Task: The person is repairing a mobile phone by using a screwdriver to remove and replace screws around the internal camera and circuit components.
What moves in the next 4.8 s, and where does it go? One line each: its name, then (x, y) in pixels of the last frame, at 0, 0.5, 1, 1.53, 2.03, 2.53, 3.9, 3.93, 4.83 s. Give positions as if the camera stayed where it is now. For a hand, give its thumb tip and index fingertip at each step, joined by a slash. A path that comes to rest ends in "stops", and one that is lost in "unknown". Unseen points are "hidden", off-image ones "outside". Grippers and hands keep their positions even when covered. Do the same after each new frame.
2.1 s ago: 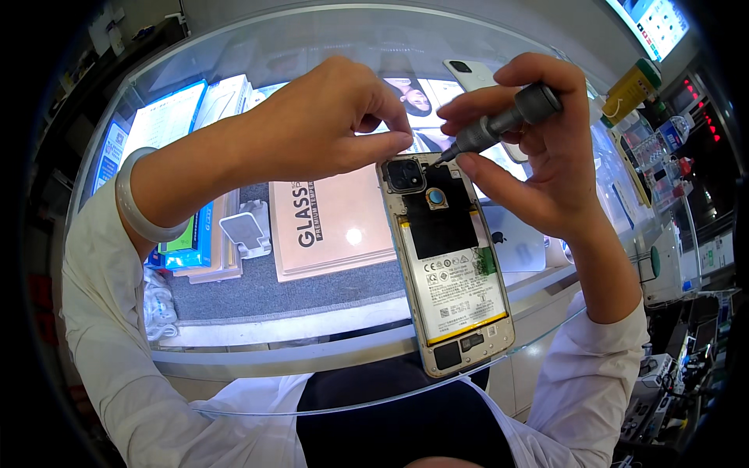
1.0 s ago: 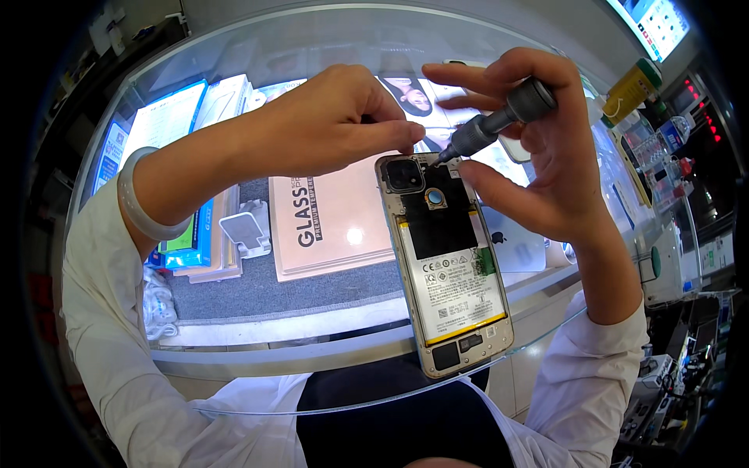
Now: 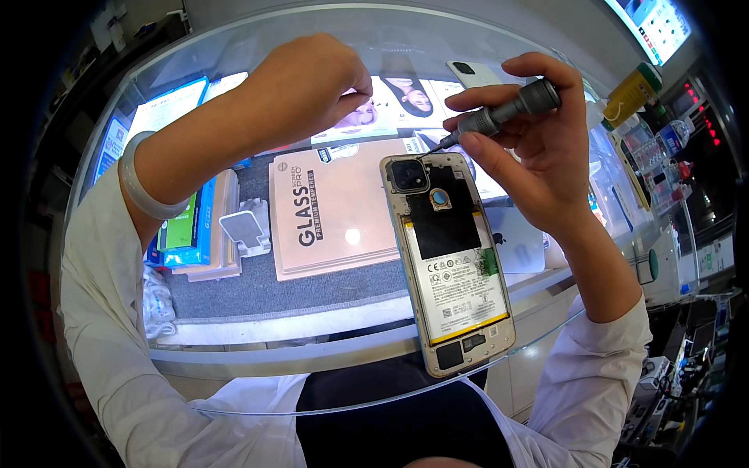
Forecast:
gray precision screwdriver: (500, 115) (499, 113) (488, 109) (484, 112) (510, 105) (507, 105) (478, 122) (478, 122) (440, 93)
left hand: (360, 99)/(361, 92) (354, 104)/(363, 96) (366, 95)/(383, 91) (363, 138)/(394, 146) (379, 142)/(396, 141) (359, 97)/(365, 89) (375, 149)/(382, 148) (376, 149)/(383, 148) (369, 157)/(386, 155)
right hand: (469, 143)/(505, 62) (470, 145)/(502, 61) (459, 138)/(486, 57) (456, 147)/(487, 62) (475, 131)/(526, 46) (473, 129)/(522, 53) (454, 142)/(487, 68) (454, 143)/(487, 68) (414, 132)/(419, 57)

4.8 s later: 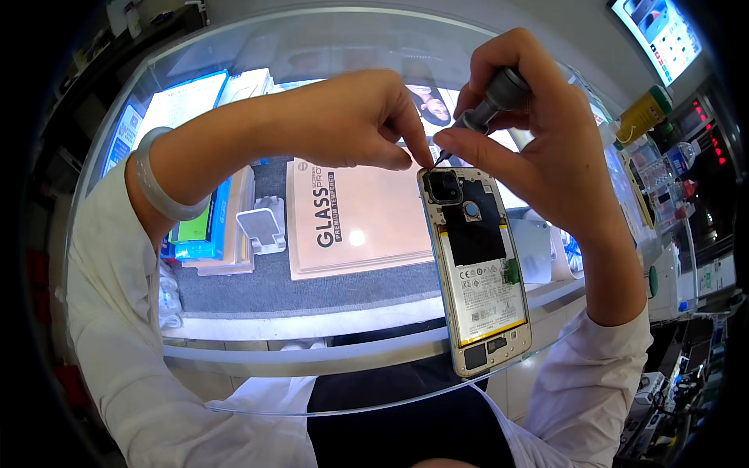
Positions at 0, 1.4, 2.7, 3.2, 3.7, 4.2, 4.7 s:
gray precision screwdriver: (482, 113) (508, 98) (506, 138) (503, 145) (500, 149) (512, 117) (539, 140)
left hand: (403, 164)/(417, 164) (382, 104)/(382, 96) (367, 188)/(421, 176) (358, 194)/(425, 192) (358, 197)/(422, 193) (395, 176)/(407, 164) (364, 119)/(377, 107)
right hand: (453, 146)/(468, 79) (475, 122)/(510, 64) (473, 163)/(501, 90) (475, 171)/(501, 93) (480, 189)/(500, 99) (485, 149)/(530, 58) (513, 172)/(550, 85)

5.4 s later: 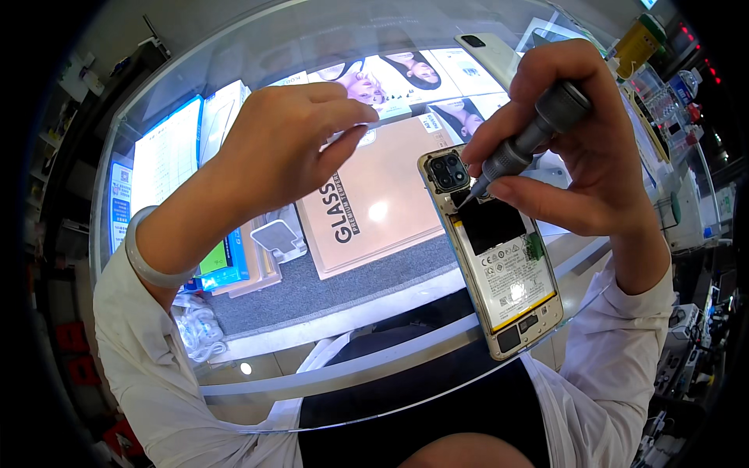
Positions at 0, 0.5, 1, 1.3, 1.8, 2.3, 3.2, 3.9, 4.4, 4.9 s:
gray precision screwdriver: (524, 144) (527, 156) (523, 159) (524, 152) (517, 125) (555, 130) (541, 131) (543, 136) (536, 126) (535, 131)
left hand: (351, 132)/(373, 119) (382, 203)/(430, 182) (383, 207)/(430, 187) (382, 205)/(431, 185) (403, 196)/(415, 177) (348, 121)/(359, 107) (384, 234)/(436, 204) (379, 231)/(434, 206) (401, 222)/(437, 184) (402, 226)/(434, 195)
right hand: (506, 181)/(514, 90) (512, 190)/(529, 104) (510, 190)/(530, 118) (499, 191)/(519, 92) (489, 166)/(543, 43) (531, 174)/(549, 73) (510, 176)/(523, 80) (529, 171)/(543, 111) (509, 170)/(546, 56) (508, 177)/(508, 89)

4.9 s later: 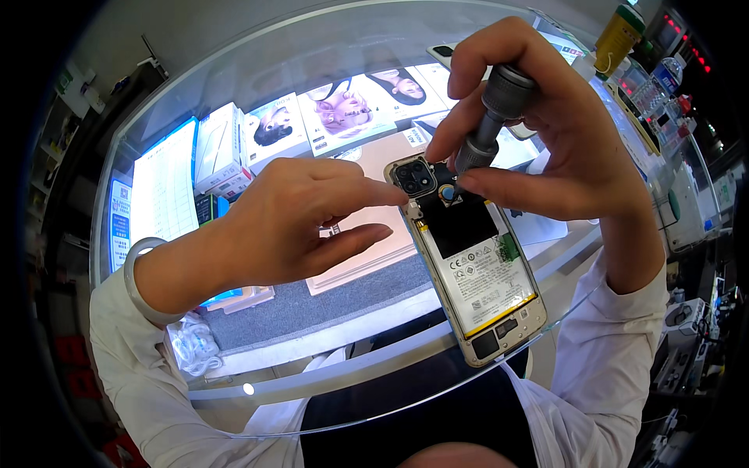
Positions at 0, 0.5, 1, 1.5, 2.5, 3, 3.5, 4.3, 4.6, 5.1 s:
gray precision screwdriver: (489, 126) (484, 128) (503, 124) (508, 117) (498, 77) (521, 75) (568, 143) (557, 143) (552, 148) (543, 130)
left hand: (375, 235)/(404, 203) (386, 231)/(401, 203) (323, 141)/(333, 130) (358, 212)/(398, 187) (365, 178)/(375, 153) (340, 139)/(350, 127) (366, 197)/(399, 169) (397, 289)/(428, 255) (400, 298)/(428, 264) (400, 299)/(432, 265)
right hand: (472, 178)/(449, 86) (456, 181)/(472, 55) (488, 172)/(480, 91) (488, 174)/(485, 85) (467, 122)/(516, 27) (496, 122)/(527, 27) (550, 163)/(588, 95) (528, 172)/(562, 90) (525, 174)/(556, 99) (516, 162)/(542, 83)

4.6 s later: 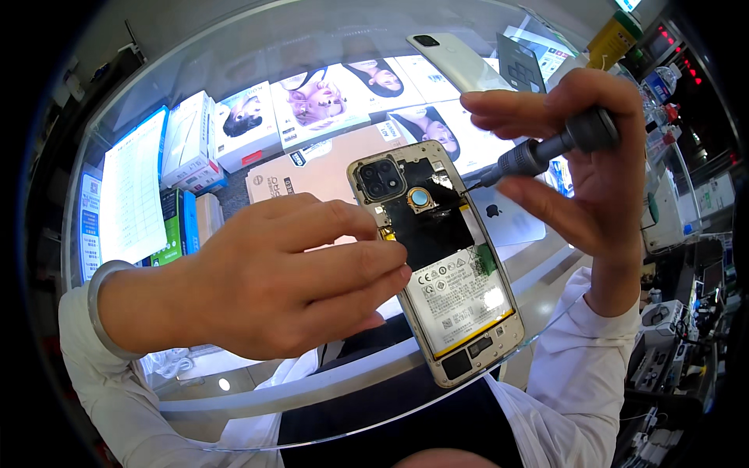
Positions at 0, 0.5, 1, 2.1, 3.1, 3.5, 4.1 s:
gray precision screwdriver: (543, 152) (531, 131) (531, 137) (538, 144) (534, 136) (542, 126) (536, 135)
left hand: (365, 310)/(395, 276) (365, 311)/(399, 277) (367, 309)/(401, 275) (371, 305)/(404, 275) (366, 302)/(401, 275) (362, 293)/(388, 272) (366, 285)/(369, 274)
right hand: (508, 179)/(554, 97) (498, 164)/(535, 78) (506, 179)/(542, 85) (518, 165)/(562, 108) (514, 167)/(555, 84) (517, 152)/(557, 65) (517, 166)/(551, 74)

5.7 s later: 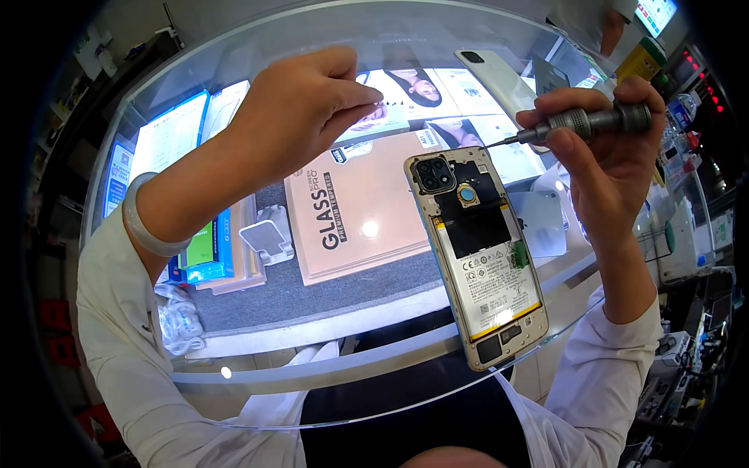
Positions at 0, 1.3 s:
gray precision screwdriver: (573, 125) (606, 141)
opened phone with exposed battery: (480, 255) (497, 179)
left hand: (357, 108)/(374, 95) (460, 281)/(453, 191)
right hand: (562, 141)/(612, 81) (578, 160)/(628, 88)

